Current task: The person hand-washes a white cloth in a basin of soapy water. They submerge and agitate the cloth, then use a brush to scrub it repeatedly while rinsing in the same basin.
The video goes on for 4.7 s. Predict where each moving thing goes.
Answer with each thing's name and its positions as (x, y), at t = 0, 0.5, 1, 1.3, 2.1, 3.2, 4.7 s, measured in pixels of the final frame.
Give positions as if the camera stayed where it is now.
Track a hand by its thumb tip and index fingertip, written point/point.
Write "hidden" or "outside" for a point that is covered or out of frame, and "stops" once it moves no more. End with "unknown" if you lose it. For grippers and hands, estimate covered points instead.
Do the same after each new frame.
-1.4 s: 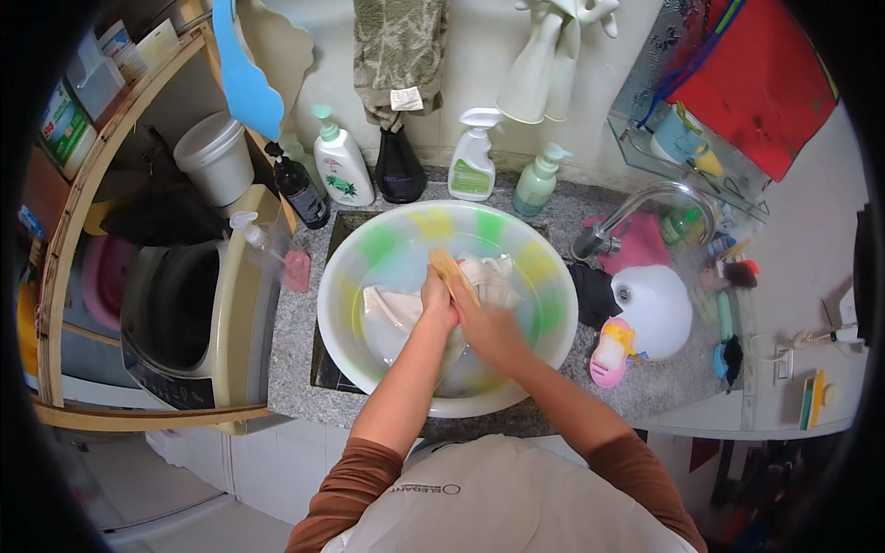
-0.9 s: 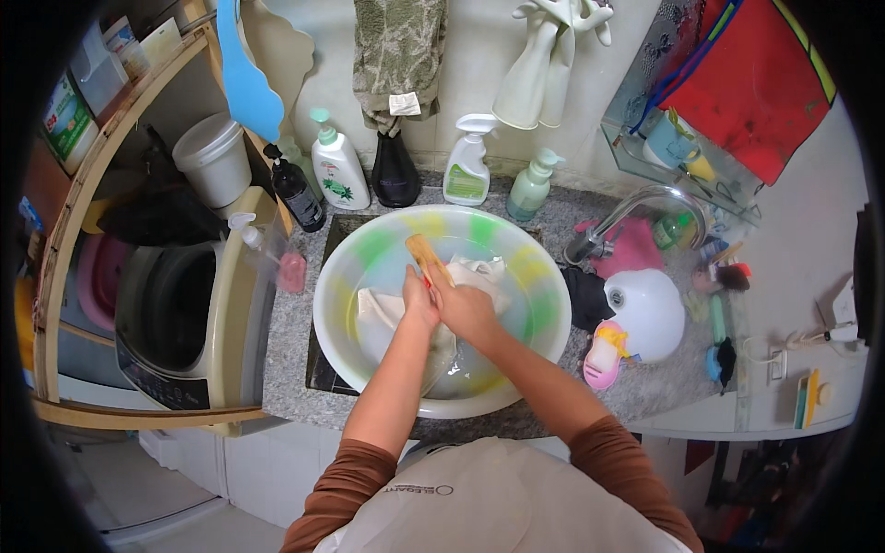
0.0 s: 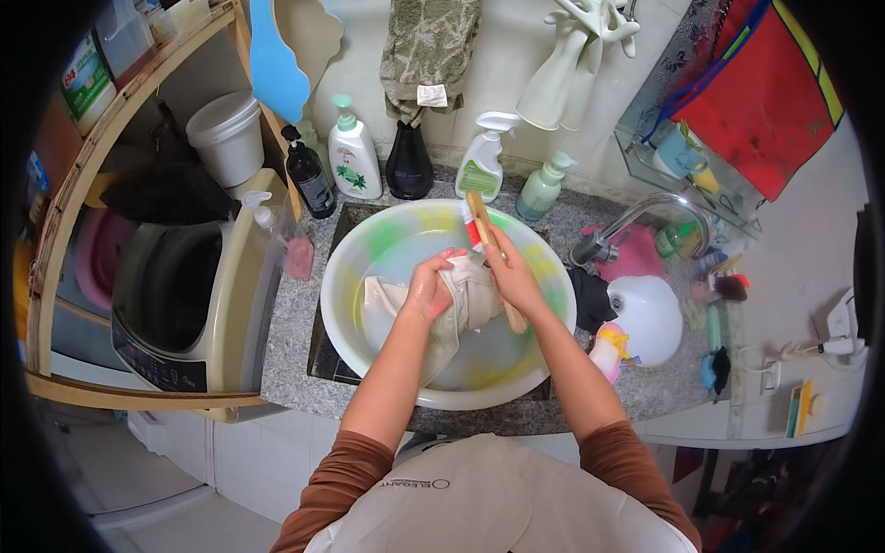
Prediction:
white cloth: (445, 300) (445, 293) (441, 306) (425, 308) (425, 303) (432, 297) (446, 296)
wooden scrub brush with red and white bristles: (495, 260) (463, 300) (463, 263) (453, 265) (425, 307) (434, 321) (614, 285)
left hand: (445, 254)/(458, 247) (430, 255)/(446, 248) (426, 260)/(443, 256) (387, 283)/(398, 285) (338, 319)/(327, 302) (370, 372)/(379, 371) (418, 373)/(437, 376)
right hand: (483, 253)/(484, 231) (461, 316)/(463, 282) (459, 287)/(461, 259) (447, 286)/(443, 256) (432, 324)/(410, 303) (436, 327)/(412, 313) (436, 336)/(415, 333)

